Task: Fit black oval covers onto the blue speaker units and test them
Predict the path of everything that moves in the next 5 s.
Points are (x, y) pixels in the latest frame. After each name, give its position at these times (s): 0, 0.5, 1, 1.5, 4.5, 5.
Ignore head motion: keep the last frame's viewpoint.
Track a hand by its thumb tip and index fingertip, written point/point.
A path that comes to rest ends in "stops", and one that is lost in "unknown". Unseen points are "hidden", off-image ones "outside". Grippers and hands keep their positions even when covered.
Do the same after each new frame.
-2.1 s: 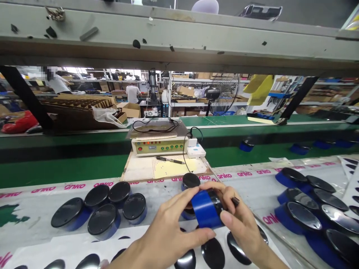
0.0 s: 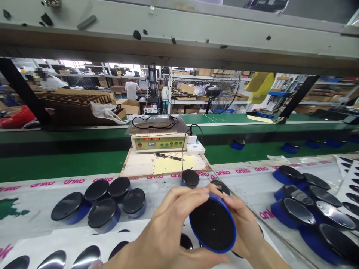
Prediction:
blue speaker unit: (212, 224) (188, 203) (142, 180) (140, 182) stops
blue speaker unit: (190, 179) (190, 179) (186, 177) (198, 182) (200, 182) (199, 177)
blue speaker unit: (238, 144) (238, 144) (238, 144) (238, 144) hidden (261, 176)
left hand: (222, 252)/(209, 195) (176, 214)/(196, 180) (142, 187)/(147, 174) (151, 184)/(148, 161) (195, 194)/(203, 176) (232, 197)/(222, 182)
right hand: (222, 196)/(219, 200) (199, 201)/(203, 195) (183, 181)/(189, 175) (218, 167)/(223, 175) unknown

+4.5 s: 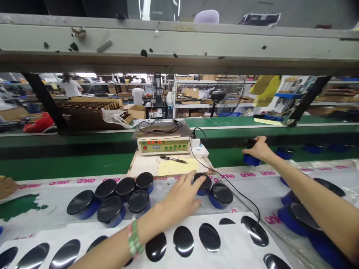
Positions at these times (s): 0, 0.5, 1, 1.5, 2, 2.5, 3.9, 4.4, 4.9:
blue speaker unit: (145, 182) (145, 182) (145, 182) (145, 182) (145, 182) (145, 182) (145, 182) (149, 178) (155, 257)
blue speaker unit: (202, 184) (201, 179) outside outside outside outside hidden (91, 169) (91, 169)
black oval cover: hidden (272, 149) (186, 250) (175, 249) (167, 264) (166, 266) hidden (90, 166) (90, 166)
left hand: (197, 195)/(205, 177) (233, 198)/(223, 184) outside/(174, 248) outside/(167, 241) outside/(169, 243) outside/(169, 242) (117, 153)/(114, 148) (156, 182)/(154, 175) outside/(157, 231)

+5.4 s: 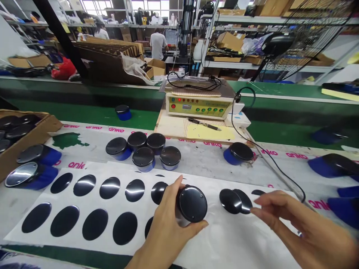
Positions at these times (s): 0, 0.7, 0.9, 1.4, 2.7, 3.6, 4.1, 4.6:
blue speaker unit: (238, 153) (238, 153) (238, 153) (238, 153) (238, 153) (202, 217) (199, 211) (203, 211)
blue speaker unit: (191, 205) (191, 204) (189, 204) (192, 205) (154, 116) (121, 110) stops
black oval cover: (242, 201) (231, 203) (200, 202) (193, 203) (155, 112) (120, 107) stops
black oval cover: (229, 200) (229, 200) (229, 200) (229, 200) (229, 200) (229, 200) (242, 201) hidden
left hand: (198, 219)/(180, 177) (195, 218)/(183, 181) (196, 218)/(185, 183) (198, 219)/(186, 183) (166, 121)/(155, 104) (209, 235)/(199, 184) (202, 224)/(198, 190) (208, 232)/(201, 187)
right hand: (253, 206)/(256, 203) (242, 196)/(244, 201) (210, 190)/(211, 204) (203, 192)/(206, 205) (243, 202)/(244, 194) (239, 219)/(218, 201) (249, 216)/(239, 221) unknown

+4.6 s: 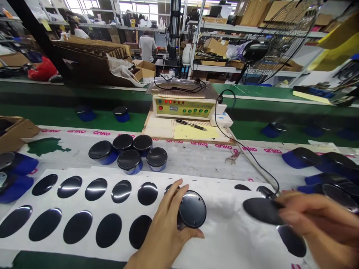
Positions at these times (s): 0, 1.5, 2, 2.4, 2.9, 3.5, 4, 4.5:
blue speaker unit: (191, 210) (192, 212) (191, 211) (190, 211) (186, 208) (117, 115) stops
blue speaker unit: (156, 158) (156, 158) (156, 158) (156, 158) (156, 158) (156, 158) (145, 202) (165, 203)
black oval cover: hidden (193, 210) (193, 209) (192, 209) (187, 207) (117, 112) stops
black oval cover: (170, 191) (170, 191) (170, 191) (170, 191) (171, 194) (172, 199) (172, 197) (204, 195)
left hand: (195, 230)/(187, 186) (195, 222)/(185, 190) (194, 221)/(186, 190) (194, 220)/(187, 191) (180, 204)/(178, 174) (155, 132)/(155, 122) (145, 206)/(132, 189) (165, 217)/(152, 183)

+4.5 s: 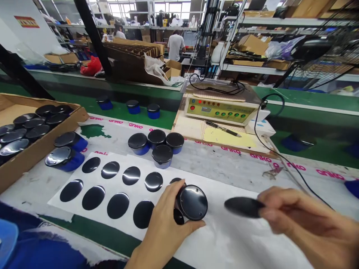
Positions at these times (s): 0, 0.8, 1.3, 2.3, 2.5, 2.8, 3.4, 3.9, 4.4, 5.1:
blue speaker unit: (192, 203) (190, 204) (189, 202) (161, 107) (159, 107) (127, 106) stops
blue speaker unit: (174, 142) (174, 142) (174, 142) (174, 142) (174, 142) (175, 141) (148, 194) (175, 210) (174, 210) (172, 209)
black oval cover: (245, 207) (188, 201) (187, 198) (162, 104) (159, 104) (127, 103) stops
black oval cover: (176, 182) (176, 182) (176, 182) (176, 182) (176, 182) (174, 190) (183, 197) (190, 203) (180, 208) (178, 207)
left hand: (194, 218)/(184, 182) (197, 221)/(185, 185) (198, 217)/(186, 184) (168, 120)/(165, 100) (167, 106)/(165, 99) (181, 139)/(180, 131) (154, 192)/(143, 172) (188, 228)/(169, 184) (188, 229)/(170, 184) (184, 222)/(172, 185)
right hand: (252, 203)/(262, 206) (203, 194)/(207, 209) (203, 194)/(207, 209) (192, 231)/(180, 221) (184, 208)/(173, 195) (179, 203)/(169, 194) (183, 201)/(180, 201) (193, 185)/(200, 200) (187, 191)/(195, 206) (189, 192)/(193, 204)

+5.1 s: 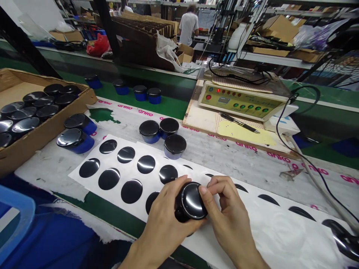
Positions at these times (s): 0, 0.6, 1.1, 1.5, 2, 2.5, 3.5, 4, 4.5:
blue speaker unit: (191, 202) (195, 205) (163, 93) (162, 90) stops
blue speaker unit: (174, 146) (174, 146) (174, 146) (174, 146) (172, 167) (202, 206) (201, 204) (202, 204) (207, 203)
black oval cover: (195, 200) (196, 199) (176, 132) (162, 86) stops
black oval cover: (190, 222) (190, 222) (190, 222) (187, 222) (190, 228) (246, 213) (205, 204) (208, 203) (214, 203)
left hand: (195, 213)/(186, 177) (193, 210)/(185, 175) (177, 93)/(172, 79) (176, 141)/(182, 122) (180, 175)/(163, 159) (202, 220)/(199, 182) (206, 220)/(195, 180) (209, 217)/(195, 178) (205, 219)/(216, 193)
right hand: (204, 186)/(208, 198) (187, 195)/(191, 179) (180, 228)/(174, 208) (184, 232)/(176, 205) (189, 223)/(181, 215) (249, 203)/(248, 213) (215, 196)/(220, 211) (216, 195)/(221, 211) (224, 197)/(230, 214)

